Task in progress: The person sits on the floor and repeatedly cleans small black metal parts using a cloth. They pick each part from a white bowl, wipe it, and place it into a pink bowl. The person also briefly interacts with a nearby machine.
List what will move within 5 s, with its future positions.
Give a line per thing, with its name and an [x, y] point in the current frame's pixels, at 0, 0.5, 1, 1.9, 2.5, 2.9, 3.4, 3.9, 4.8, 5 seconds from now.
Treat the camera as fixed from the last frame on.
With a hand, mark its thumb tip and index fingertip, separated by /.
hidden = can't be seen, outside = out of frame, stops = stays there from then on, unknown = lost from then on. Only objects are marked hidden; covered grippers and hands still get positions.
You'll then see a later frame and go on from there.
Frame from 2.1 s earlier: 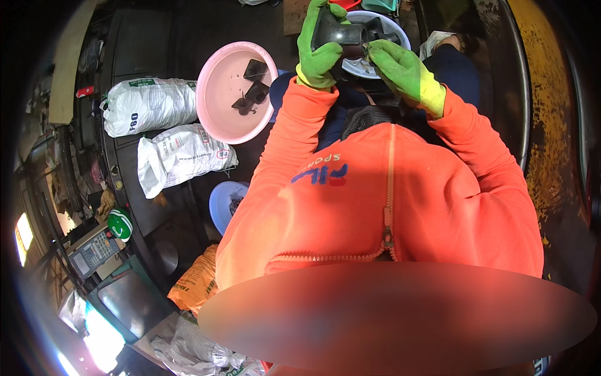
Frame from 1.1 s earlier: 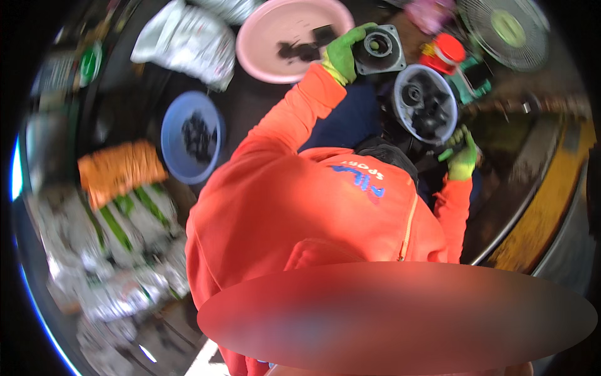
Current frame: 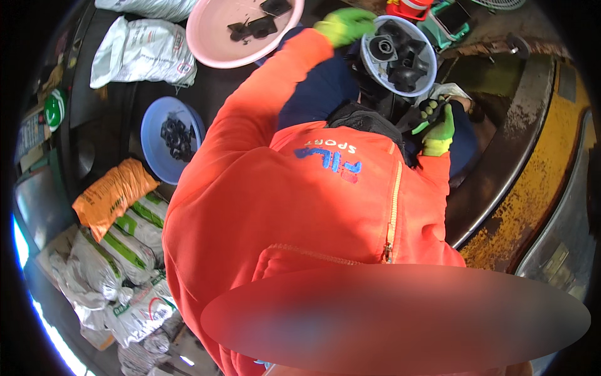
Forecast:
black plastic horn with square flange: [382, 48] [414, 64] [432, 71] [422, 100] [435, 91] [426, 98] [431, 84] [420, 104] [432, 86] [426, 86]
left hand: [360, 32]/[364, 18] [411, 70]/[418, 45] [434, 87]/[438, 57] [415, 112]/[452, 100] [439, 110]/[452, 83] [426, 114]/[442, 100] [433, 101]/[447, 81] [415, 117]/[440, 107] [435, 100]/[447, 79] [430, 102]/[443, 84]
right hand: [448, 105]/[439, 102] [437, 93]/[430, 88] [423, 89]/[410, 83] [391, 105]/[404, 78] [412, 89]/[427, 73] [411, 101]/[415, 81] [407, 87]/[423, 66] [403, 106]/[405, 79] [407, 92]/[415, 71] [412, 95]/[417, 69]

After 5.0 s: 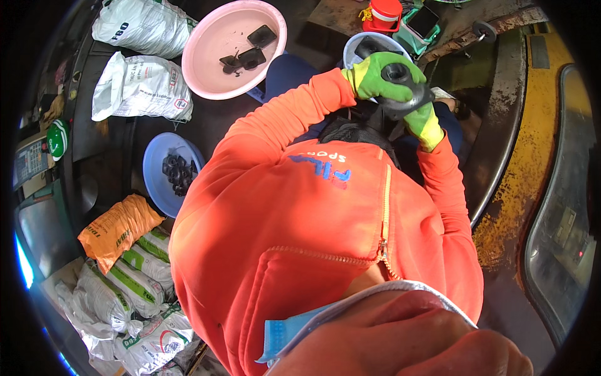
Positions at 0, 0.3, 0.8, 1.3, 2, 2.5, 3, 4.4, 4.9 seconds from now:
black plastic horn with square flange: [402, 86] [402, 79] [408, 80] [398, 99] [413, 93] [401, 110] [366, 42] [413, 84] [416, 94]
left hand: [408, 101]/[417, 83] [410, 91]/[418, 79] [418, 90]/[414, 67] [401, 113]/[416, 101] [418, 103]/[425, 80] [399, 125]/[419, 113] [391, 54]/[395, 48] [411, 98]/[427, 67] [424, 111]/[431, 86]
right hand: [392, 99]/[393, 75] [400, 89]/[396, 76] [388, 92]/[395, 76] [391, 107]/[388, 86] [392, 92]/[404, 74] [378, 135]/[382, 98] [414, 93]/[396, 95] [402, 95]/[410, 76] [392, 89]/[402, 71]

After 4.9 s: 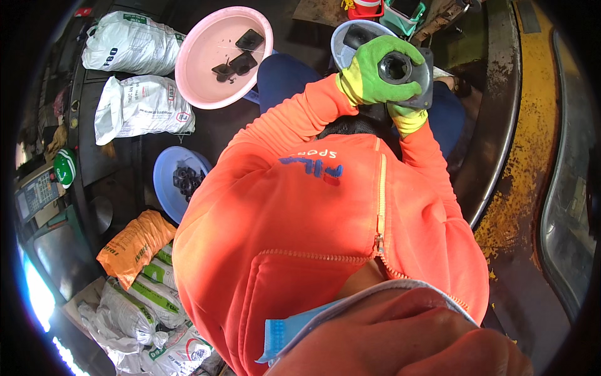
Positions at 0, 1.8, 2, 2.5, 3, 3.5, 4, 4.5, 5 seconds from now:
black plastic horn with square flange: [404, 74] [338, 25] [341, 27] [380, 65] [365, 67] [362, 62] [363, 53] [369, 41] [374, 46]
slim trimming knife: hidden [400, 98] [407, 101] [402, 84] [396, 66] [392, 70] [387, 67] [387, 73] [404, 111]
left hand: [415, 91]/[418, 63] [338, 21]/[357, 20] [334, 20]/[353, 19] [346, 27]/[382, 36] [354, 36]/[379, 42] [356, 39]/[379, 33] [355, 40]/[371, 24] [375, 48]/[375, 11] [369, 59]/[378, 26]
right hand: [380, 73]/[388, 53] [411, 70]/[395, 71] [420, 70]/[401, 68] [406, 57]/[389, 47] [400, 72]/[394, 56] [394, 77]/[389, 62] [387, 74]/[384, 61] [388, 73]/[374, 74] [397, 67]/[379, 71]

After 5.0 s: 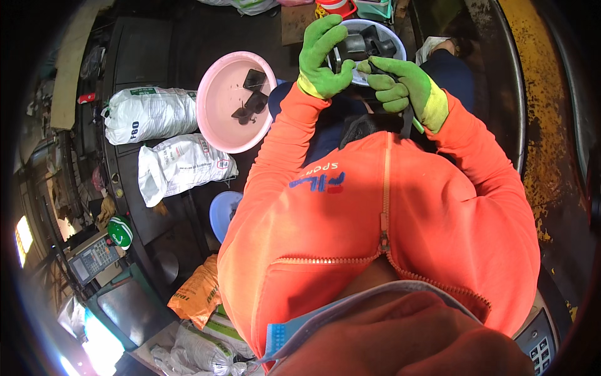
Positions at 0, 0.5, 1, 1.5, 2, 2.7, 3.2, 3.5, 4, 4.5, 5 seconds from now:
black plastic horn with square flange: [347, 47] [358, 55] [349, 60] [341, 56] [339, 52] [335, 40] [318, 38] [280, 67] [250, 221] hidden hidden
slim trimming knife: [402, 96] [387, 70] [373, 49] [371, 52] [370, 55] [369, 58] [408, 48] [403, 62] hidden hidden hidden
left hand: [350, 61]/[338, 28] [313, 43]/[346, 22] [328, 45]/[348, 29] [328, 50]/[341, 20] [332, 51]/[340, 14] [350, 51]/[312, 4] [290, 35]/[304, 11] [253, 72]/[262, 57] [246, 216]/[244, 214] [359, 73]/[351, 43] [386, 100]/[384, 101]
right hand: [377, 57]/[363, 68] [370, 49]/[358, 32] [380, 55]/[369, 41] [374, 59]/[365, 47] [374, 64]/[369, 51] [366, 58]/[355, 58] [405, 16]/[388, 14] [397, 43]/[390, 48] [404, 37]/[394, 41] [354, 60]/[339, 54] [408, 65]/[408, 47]

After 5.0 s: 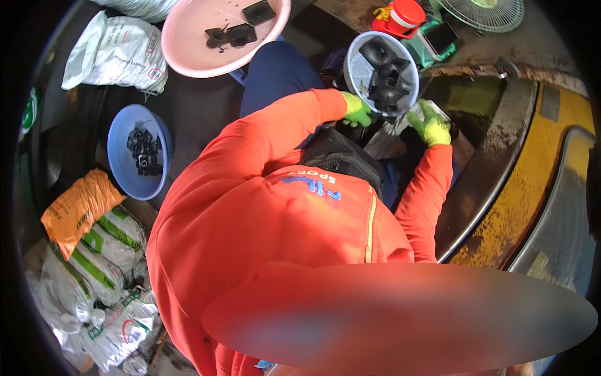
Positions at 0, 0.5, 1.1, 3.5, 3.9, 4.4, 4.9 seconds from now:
left hand: [368, 126]/[362, 124] [356, 132]/[364, 126] [357, 128]/[365, 120] [345, 49]/[348, 61] [380, 54]/[380, 66] [427, 90]/[421, 95] [518, 178]/[519, 179]
right hand: [409, 115]/[421, 102] [401, 119]/[404, 108] [407, 120]/[411, 104] [538, 295]/[535, 294] [535, 302]/[532, 303] [528, 312]/[525, 314] [550, 292]/[558, 290]

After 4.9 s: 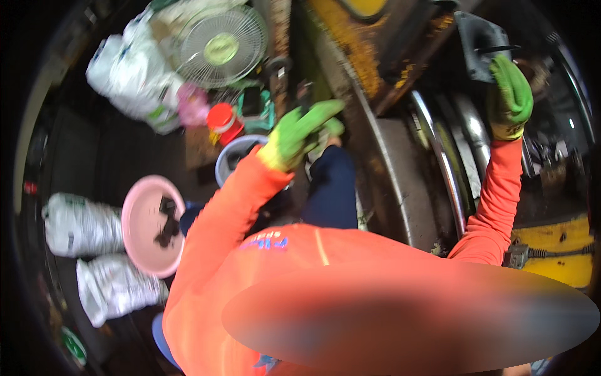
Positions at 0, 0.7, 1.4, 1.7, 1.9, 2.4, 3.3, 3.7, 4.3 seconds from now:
black plastic horn with square flange: [484, 48] [163, 228] [174, 242] stops
yellow sliding machine door with window: [366, 14] outside outside [448, 41] stops
left hand: [322, 116]/[336, 108] [161, 230]/[165, 230] [208, 176]/[216, 165] [270, 191]/[280, 199] [277, 211]/[275, 215] [271, 213]/[272, 214] [267, 211]/[268, 213] stops
right hand: [497, 76]/[493, 61] [395, 17]/[400, 14] [379, 86]/[401, 70] [427, 69]/[470, 71] [473, 70]/[493, 66] [511, 150]/[524, 149] [499, 137]/[528, 127] [507, 138]/[531, 134] [521, 160]/[528, 153]

